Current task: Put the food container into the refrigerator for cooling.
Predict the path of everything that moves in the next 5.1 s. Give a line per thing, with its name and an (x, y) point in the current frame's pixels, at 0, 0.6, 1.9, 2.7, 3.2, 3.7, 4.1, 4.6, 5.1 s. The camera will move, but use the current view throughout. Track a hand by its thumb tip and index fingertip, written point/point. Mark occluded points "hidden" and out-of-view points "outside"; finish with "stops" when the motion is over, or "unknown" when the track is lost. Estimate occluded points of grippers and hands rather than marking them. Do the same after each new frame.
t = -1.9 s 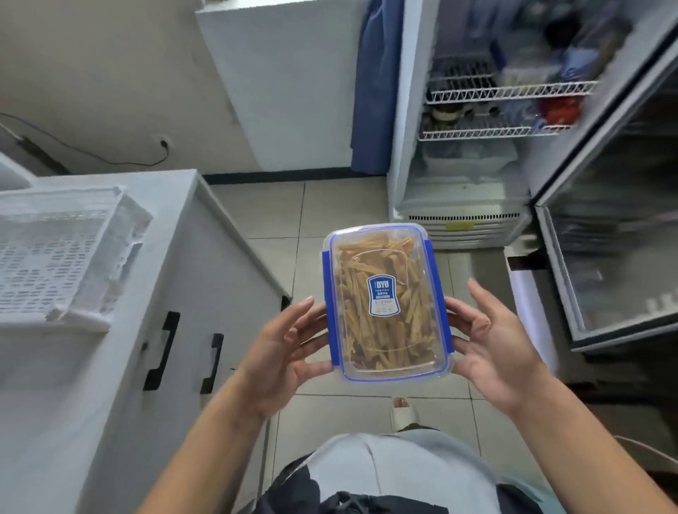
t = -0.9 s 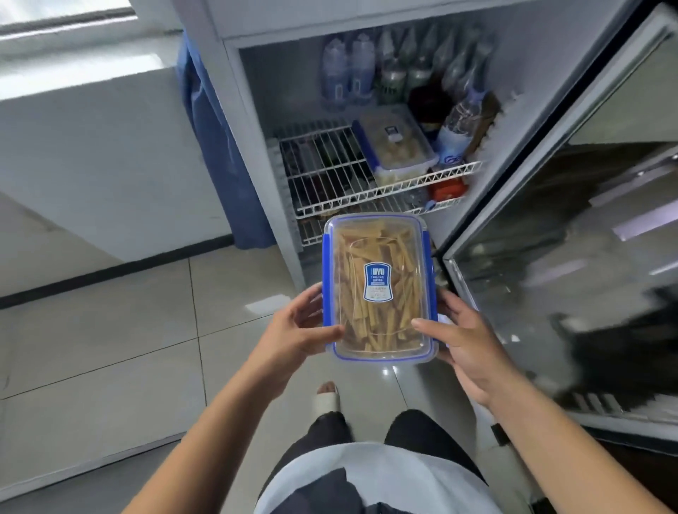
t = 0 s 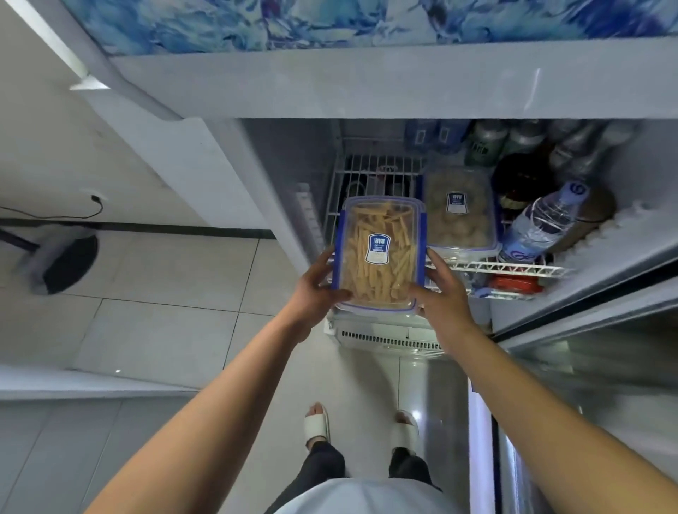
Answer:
clear food container with blue clips holding yellow sticks: (379, 253) (379, 245) (377, 202) (376, 210) stops
left hand: (349, 302)/(342, 251) (343, 299)/(375, 254) (361, 253)/(379, 213) (370, 277)/(388, 227) (381, 288)/(396, 229) (538, 493)/(658, 440) unknown
right hand: (402, 288)/(418, 248) (401, 276)/(418, 239) (399, 266)/(404, 223) (416, 288)/(436, 232) (417, 302)/(440, 249) outside unknown

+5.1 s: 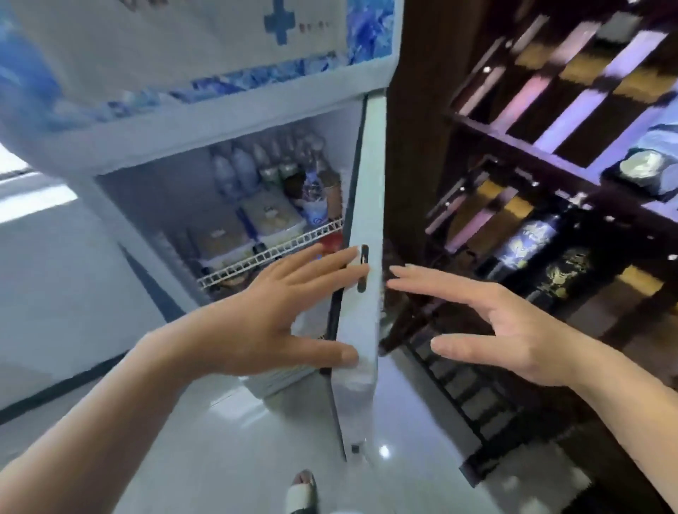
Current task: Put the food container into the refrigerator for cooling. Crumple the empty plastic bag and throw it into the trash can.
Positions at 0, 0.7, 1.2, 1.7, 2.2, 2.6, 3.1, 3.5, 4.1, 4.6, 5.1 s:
glass refrigerator door: (360, 276) (265, 253) (261, 234) (260, 221) (223, 238) (223, 238) hidden hidden hidden hidden hidden
left hand: (358, 359)/(375, 260) (177, 258)/(122, 195) (177, 228)/(116, 181) (173, 229)/(120, 182) (174, 425)/(101, 408) outside unknown
right hand: (429, 350)/(389, 286) (212, 257)/(201, 195) (181, 230)/(184, 170) (188, 232)/(181, 179) (176, 395)/(156, 356) outside unknown

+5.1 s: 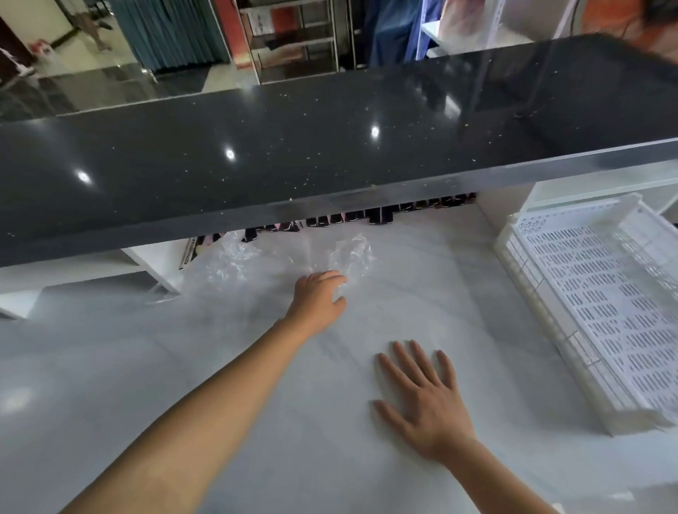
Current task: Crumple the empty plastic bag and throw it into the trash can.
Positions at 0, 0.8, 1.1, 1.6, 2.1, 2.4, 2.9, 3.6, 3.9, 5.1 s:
clear plastic bag: (341, 260) (334, 376) (337, 364) (313, 343) (313, 384) (302, 407) (259, 425) (283, 434) (290, 430) (303, 474)
clear plastic bag: (225, 263) (225, 263) (225, 263) (225, 263) (225, 263) (225, 263) (225, 263) (225, 263) (225, 263) (287, 384)
left hand: (341, 296)/(344, 279) (315, 408)/(292, 365) (306, 398)/(298, 363) (330, 414)/(340, 397) (271, 374)/(279, 361) (253, 405)/(263, 376) (304, 417)/(303, 380) (343, 413)/(337, 374) (267, 396)/(265, 365) (267, 435)/(286, 419)
right hand: (381, 400)/(384, 356) (392, 397)/(387, 394) (382, 399)/(384, 387) (346, 384)/(342, 358) (364, 410)/(369, 413) (356, 448)/(366, 451) (340, 437)/(338, 414) (331, 416)/(333, 368) (327, 427)/(327, 378) (333, 424)/(339, 372)

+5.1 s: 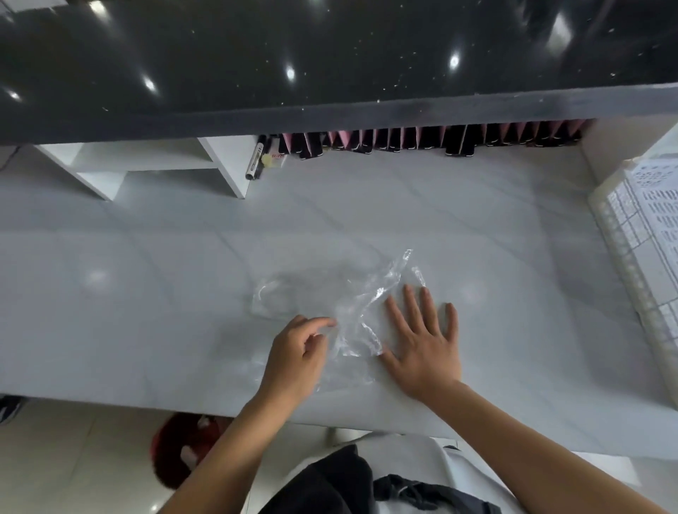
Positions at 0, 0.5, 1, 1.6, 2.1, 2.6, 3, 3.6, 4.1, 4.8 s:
clear plastic bag: (355, 369) (376, 382) (376, 382) (397, 382) (357, 359) (342, 353) (342, 350) (341, 353) (345, 331) (346, 327)
clear plastic bag: (339, 297) (355, 298) (372, 307) (373, 313) (355, 320) (347, 322) (347, 324) (347, 337) (348, 316) (348, 314)
left hand: (320, 334)/(339, 324) (359, 329)/(358, 313) (349, 357)/(364, 314) (402, 399)/(394, 316) (400, 396)/(394, 319) (350, 371)/(345, 322) (369, 315)/(361, 282) (347, 310)/(349, 264) (328, 288)/(332, 282) (344, 353)/(357, 335)
right hand: (379, 339)/(391, 296) (375, 348)/(396, 321) (423, 349)/(421, 358) (439, 345)/(439, 372) (398, 358)/(416, 307) (375, 334)/(382, 295) (370, 338)/(376, 296) (356, 383)/(350, 338) (363, 393)/(359, 359) (368, 356)/(362, 344)

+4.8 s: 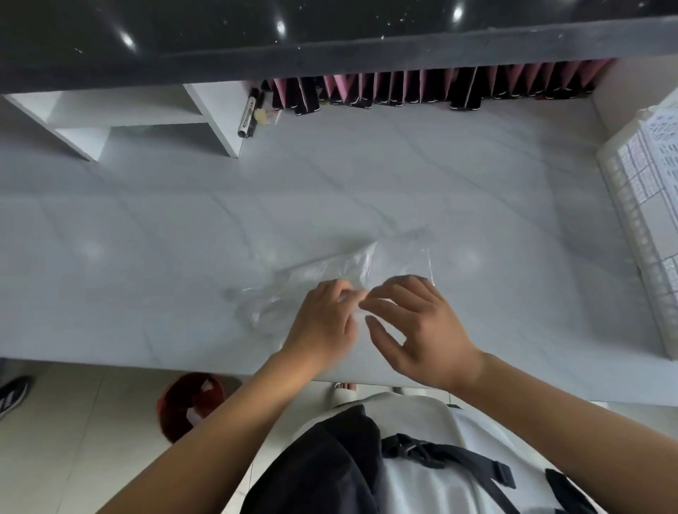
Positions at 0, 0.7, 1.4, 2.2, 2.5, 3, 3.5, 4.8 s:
clear plastic bag: (350, 281) (351, 288) (369, 294) (359, 308) (370, 309) (340, 327) (208, 468) (201, 404)
clear plastic bag: (350, 273) (351, 288) (369, 294) (359, 308) (371, 309) (341, 328) (203, 475) (201, 404)
left hand: (346, 312)/(358, 295) (336, 278)/(345, 250) (351, 296)/(357, 288) (338, 302)/(345, 271) (366, 317)/(357, 308) (341, 360)/(330, 346) outside/(192, 508) (200, 468)/(180, 460)
right hand: (372, 312)/(365, 300) (373, 304)/(373, 269) (386, 330)/(394, 304) (398, 333)/(385, 317) (414, 346)/(404, 335) (389, 353)/(365, 344) (256, 505)/(231, 499) (207, 431)/(201, 414)

